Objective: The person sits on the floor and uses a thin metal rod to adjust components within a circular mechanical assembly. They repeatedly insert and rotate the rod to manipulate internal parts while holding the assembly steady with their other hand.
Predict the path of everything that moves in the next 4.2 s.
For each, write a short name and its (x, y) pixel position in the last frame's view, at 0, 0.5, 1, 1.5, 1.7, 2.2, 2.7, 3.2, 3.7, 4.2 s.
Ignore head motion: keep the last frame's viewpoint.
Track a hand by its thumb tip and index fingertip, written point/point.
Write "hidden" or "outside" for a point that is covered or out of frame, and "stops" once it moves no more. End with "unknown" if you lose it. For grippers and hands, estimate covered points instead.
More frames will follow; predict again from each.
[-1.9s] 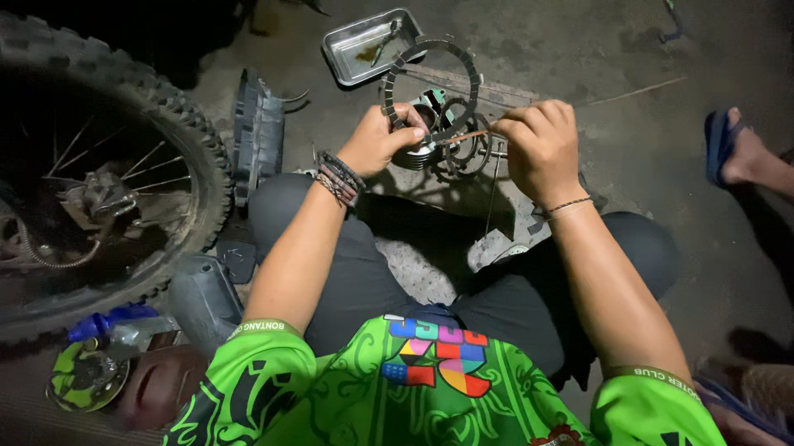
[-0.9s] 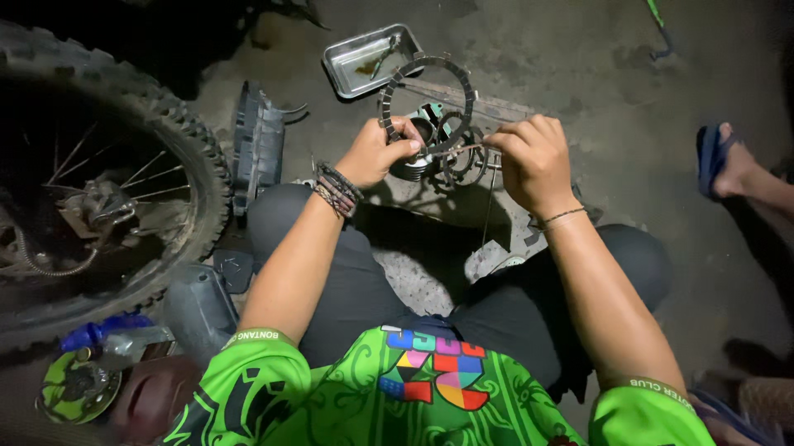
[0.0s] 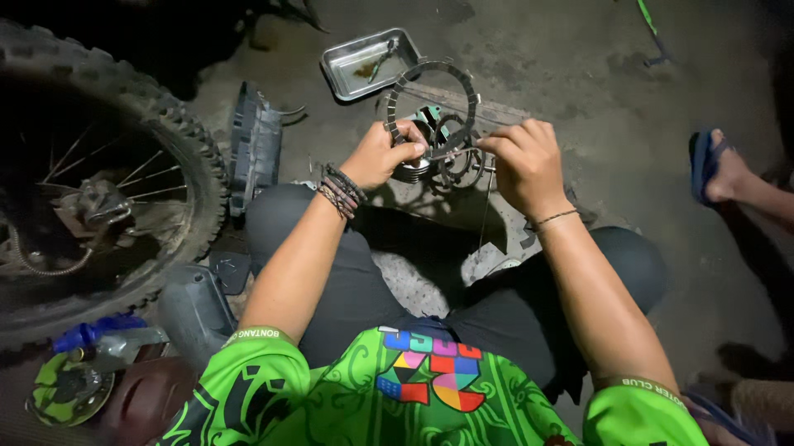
thin rusty hacksaw blade: (546, 131) (538, 132) (569, 124) (550, 131) (551, 131) (549, 131) (547, 131) (565, 126) (552, 130) (549, 130)
right hand: (501, 143)/(481, 147) (490, 146)/(472, 151) (524, 133)/(506, 134) (508, 143)/(490, 145) (507, 145)/(490, 144) (501, 142)/(487, 146) (496, 142)/(484, 146) (523, 139)/(501, 136) (508, 142)/(491, 146) (503, 137)/(490, 143)

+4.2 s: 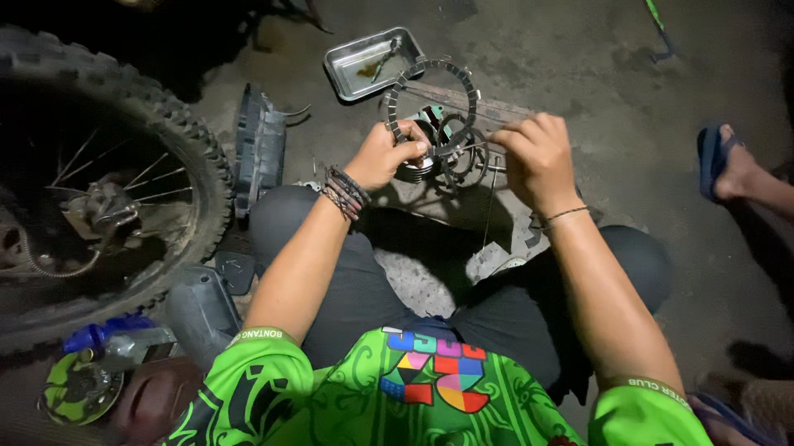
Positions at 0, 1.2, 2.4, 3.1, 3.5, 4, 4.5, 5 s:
thin rusty hacksaw blade: (553, 128) (572, 125) (542, 132) (544, 131) (569, 125) (556, 129) (550, 128) (557, 126)
right hand: (506, 136)/(493, 141) (526, 133)/(505, 135) (492, 144)/(478, 148) (490, 141)/(477, 144) (522, 133)/(502, 136) (509, 140)/(488, 142) (503, 137)/(485, 142) (510, 140)/(492, 142)

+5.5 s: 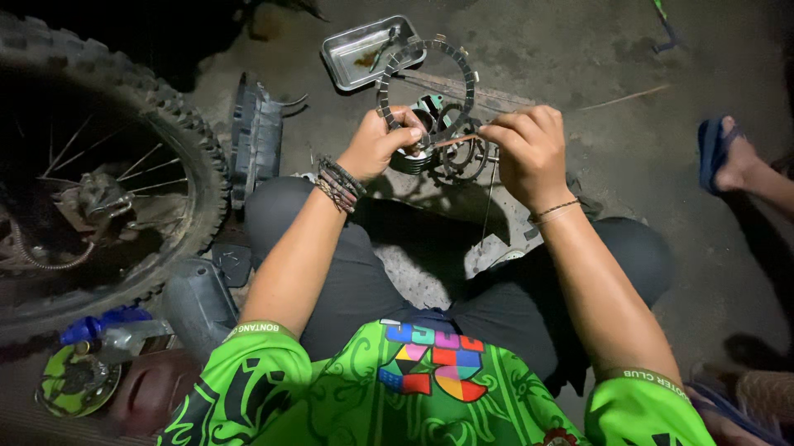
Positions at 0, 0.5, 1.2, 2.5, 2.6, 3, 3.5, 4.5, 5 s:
thin rusty hacksaw blade: (550, 116) (549, 118) (560, 117) (556, 119) (555, 118) (554, 118) (549, 116) (569, 115) (557, 117)
right hand: (499, 128)/(479, 132) (499, 125)/(482, 130) (509, 127)/(492, 131) (510, 130)/(489, 134) (508, 129)/(489, 132) (503, 129)/(487, 134) (499, 130)/(481, 135) (520, 128)/(499, 128) (509, 132)/(488, 134)

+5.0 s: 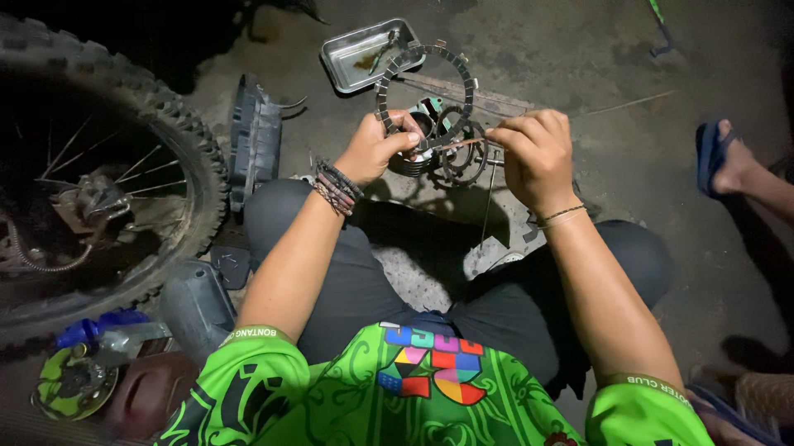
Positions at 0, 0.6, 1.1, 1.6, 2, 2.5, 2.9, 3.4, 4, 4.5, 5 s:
right hand: (508, 135)/(487, 137) (486, 135)/(474, 140) (493, 132)/(480, 137) (505, 132)/(487, 135) (525, 125)/(502, 129) (513, 135)/(488, 134) (506, 132)/(485, 134) (508, 126)/(487, 130) (521, 130)/(496, 129) (514, 135)/(487, 134) (489, 133)/(474, 138)

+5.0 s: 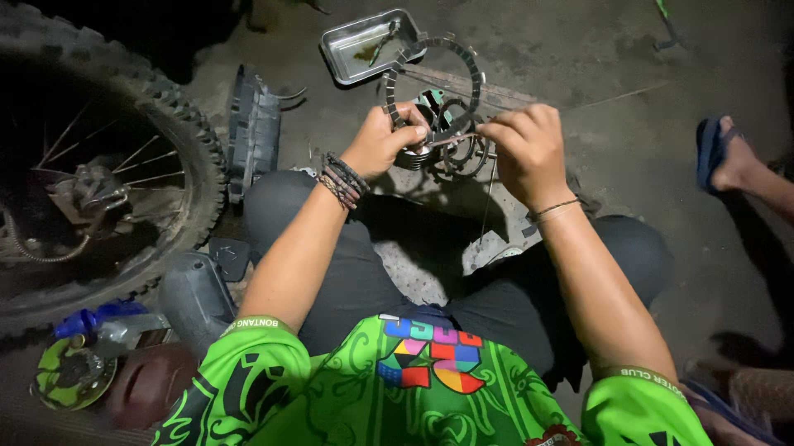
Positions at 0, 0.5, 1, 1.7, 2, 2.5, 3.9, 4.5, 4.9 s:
notched clutch friction ring: (433, 88) (427, 82) (421, 77) (427, 84) (434, 89) (428, 89) (432, 89) (422, 79) (417, 74)
thin rusty hacksaw blade: (548, 115) (554, 114) (550, 120) (560, 114) (555, 113) (583, 108) (556, 115) (575, 112) (557, 119)
right hand: (495, 127)/(480, 132) (513, 125)/(491, 126) (501, 130)/(482, 132) (510, 121)/(493, 125) (502, 122)/(483, 129) (525, 114)/(510, 123) (513, 126)/(491, 130) (530, 119)/(509, 123) (513, 127)/(489, 127)

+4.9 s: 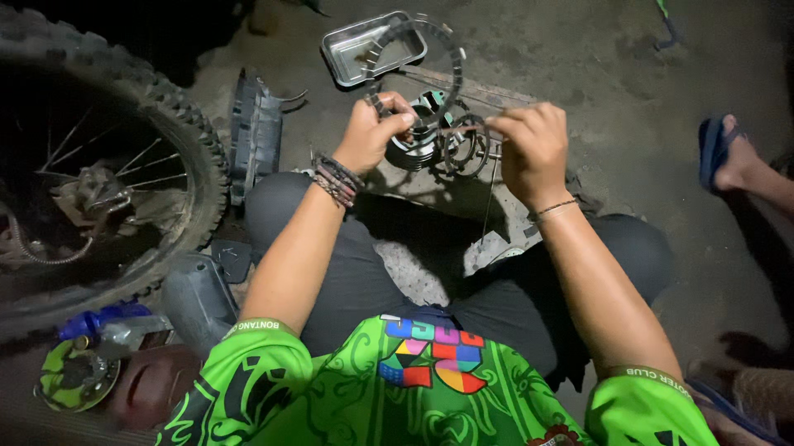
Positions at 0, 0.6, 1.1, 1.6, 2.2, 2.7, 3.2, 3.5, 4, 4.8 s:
notched clutch friction ring: (414, 73) (420, 77) (427, 75) (412, 52) (432, 35) (442, 36) (473, 40) (448, 99) (448, 109) (419, 117)
thin rusty hacksaw blade: (555, 116) (548, 119) (553, 122) (534, 126) (496, 123) (492, 115) (513, 92) (519, 125) (510, 140) (538, 123)
left hand: (415, 117)/(416, 115) (422, 119)/(422, 117) (429, 118)/(429, 118) (422, 94)/(424, 95) (449, 75)/(452, 79) (463, 72)/(466, 76) (447, 74)/(442, 83) (428, 84)/(405, 52) (443, 127)/(444, 120) (401, 86)/(396, 96)
right hand: (510, 126)/(487, 126) (508, 123)/(485, 125) (512, 123)/(490, 116) (518, 110)/(505, 83) (493, 78)/(492, 60) (491, 67)/(482, 69) (511, 66)/(511, 72) (493, 96)/(493, 94) (463, 126)/(461, 115) (545, 89)/(546, 56)

